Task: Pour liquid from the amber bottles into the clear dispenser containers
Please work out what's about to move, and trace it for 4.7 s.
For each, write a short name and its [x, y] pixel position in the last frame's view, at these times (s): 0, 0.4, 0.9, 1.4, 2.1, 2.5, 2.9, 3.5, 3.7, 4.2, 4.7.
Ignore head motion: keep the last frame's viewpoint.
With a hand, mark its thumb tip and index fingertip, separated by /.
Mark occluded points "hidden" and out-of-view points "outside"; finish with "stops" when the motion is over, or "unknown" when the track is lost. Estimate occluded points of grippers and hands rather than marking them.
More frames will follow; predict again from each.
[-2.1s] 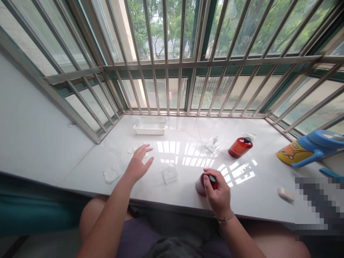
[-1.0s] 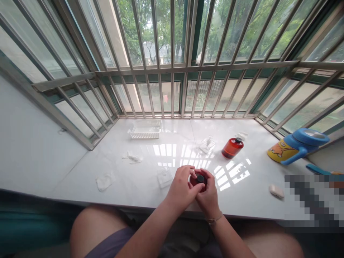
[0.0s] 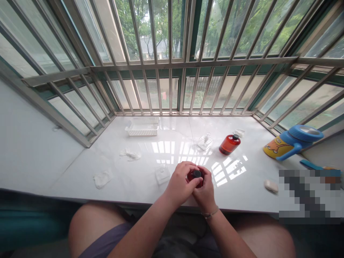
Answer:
amber bottle: [196, 178] [195, 178] [195, 178] [195, 178] [196, 181] [195, 181] [194, 179] [196, 175] [196, 173] [197, 171] [197, 170]
small black bottle cap: [197, 173] [163, 165] [133, 172] [133, 173] stops
clear square dispenser container: [162, 176] [162, 176] [162, 176] [162, 176] [164, 175] [169, 183] [172, 186] stops
left hand: [198, 179]/[200, 172] [165, 169]/[165, 162] [134, 174]/[134, 172] [149, 178]/[144, 164] [168, 182]/[161, 168] [172, 194]/[164, 173] [176, 198]/[169, 175] [177, 198]/[170, 176] stops
right hand: [187, 179]/[198, 168] [187, 179]/[196, 169] [187, 179]/[196, 172] [187, 179]/[196, 171] [190, 189]/[197, 170] [186, 188]/[196, 172] [191, 182]/[195, 167] [197, 177]/[189, 167] [198, 176]/[187, 166] [197, 173]/[185, 165] [196, 172]/[184, 164]

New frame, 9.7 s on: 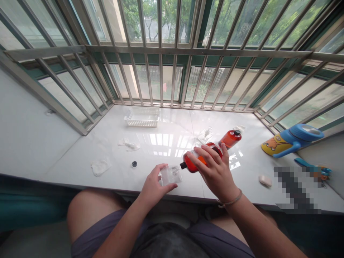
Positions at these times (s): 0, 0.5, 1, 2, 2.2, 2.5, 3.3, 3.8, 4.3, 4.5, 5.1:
amber bottle: [202, 158] [201, 158] [201, 158] [200, 157] [200, 157] [199, 157] [199, 155] [199, 154] [198, 153] stops
right hand: [199, 161]/[188, 154] [198, 161]/[187, 155] [200, 161]/[188, 155] [198, 161]/[186, 156] [198, 161]/[186, 156] [197, 162]/[185, 157] [197, 160]/[184, 156] [196, 159]/[183, 155] [194, 158]/[182, 154] stops

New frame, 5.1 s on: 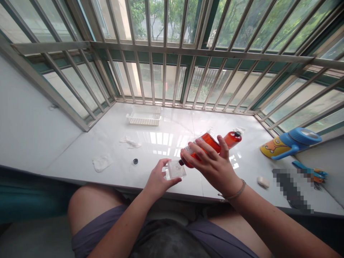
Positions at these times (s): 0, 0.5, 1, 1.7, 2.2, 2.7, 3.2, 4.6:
amber bottle: [199, 150] [199, 150] [199, 153] [194, 161] [190, 168] stops
small black bottle cap: [135, 161] [135, 161] [135, 161] [135, 161] [135, 161] [136, 161] [137, 160] [195, 162]
clear square dispenser container: [176, 169] [177, 169] [177, 170] [170, 169] [163, 167] stops
left hand: [181, 179]/[171, 163] [181, 179]/[172, 163] [181, 180]/[171, 163] [173, 177]/[166, 162] [166, 174]/[161, 158] [147, 163]/[144, 154] [139, 161]/[140, 158] [193, 174]/[192, 156]
right hand: [195, 156]/[183, 153] [194, 157]/[183, 154] [196, 159]/[183, 153] [186, 168]/[196, 155] [184, 173]/[192, 159] [183, 173]/[191, 160] [186, 176]/[200, 158] [195, 165]/[192, 160]

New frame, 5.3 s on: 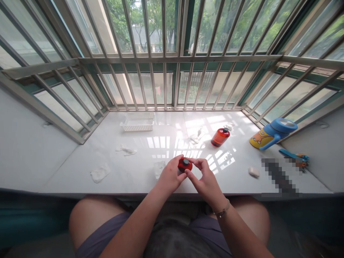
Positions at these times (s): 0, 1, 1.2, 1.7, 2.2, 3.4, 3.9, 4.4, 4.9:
amber bottle: [185, 166] [185, 166] [185, 166] [191, 165] [200, 164] stops
small black bottle cap: [186, 162] [186, 162] [186, 161] [194, 159] [203, 159] stops
white dispenser pump: [128, 150] [128, 150] [128, 150] [128, 150] [131, 151] [152, 156] [155, 160] [159, 166] [164, 169]
left hand: [186, 173]/[184, 156] [187, 174]/[184, 156] [187, 174]/[184, 156] [156, 166]/[150, 153] [130, 151]/[132, 148] [153, 158]/[148, 154] [156, 162]/[152, 157] [162, 171]/[157, 158] [171, 178]/[164, 164]
right hand: [188, 170]/[193, 164] [189, 171]/[195, 166] [188, 171]/[194, 165] [187, 165]/[196, 153] [195, 165]/[204, 154] [195, 164]/[204, 153] [194, 164]/[204, 154] [195, 164]/[204, 154] [195, 172]/[205, 160]

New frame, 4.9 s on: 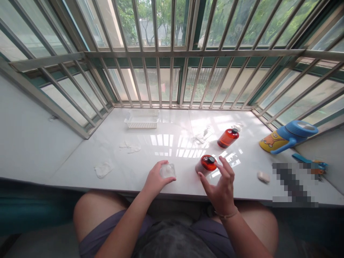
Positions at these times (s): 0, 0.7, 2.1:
clear square dispenser container: [168, 171] [174, 175] [174, 174]
white dispenser pump: [168, 168] [175, 172] [175, 172]
left hand: [174, 178]/[167, 163] [181, 183]/[175, 167] [180, 183]/[174, 167]
right hand: [201, 173]/[213, 162] [188, 183]/[192, 175] [191, 189]/[191, 179]

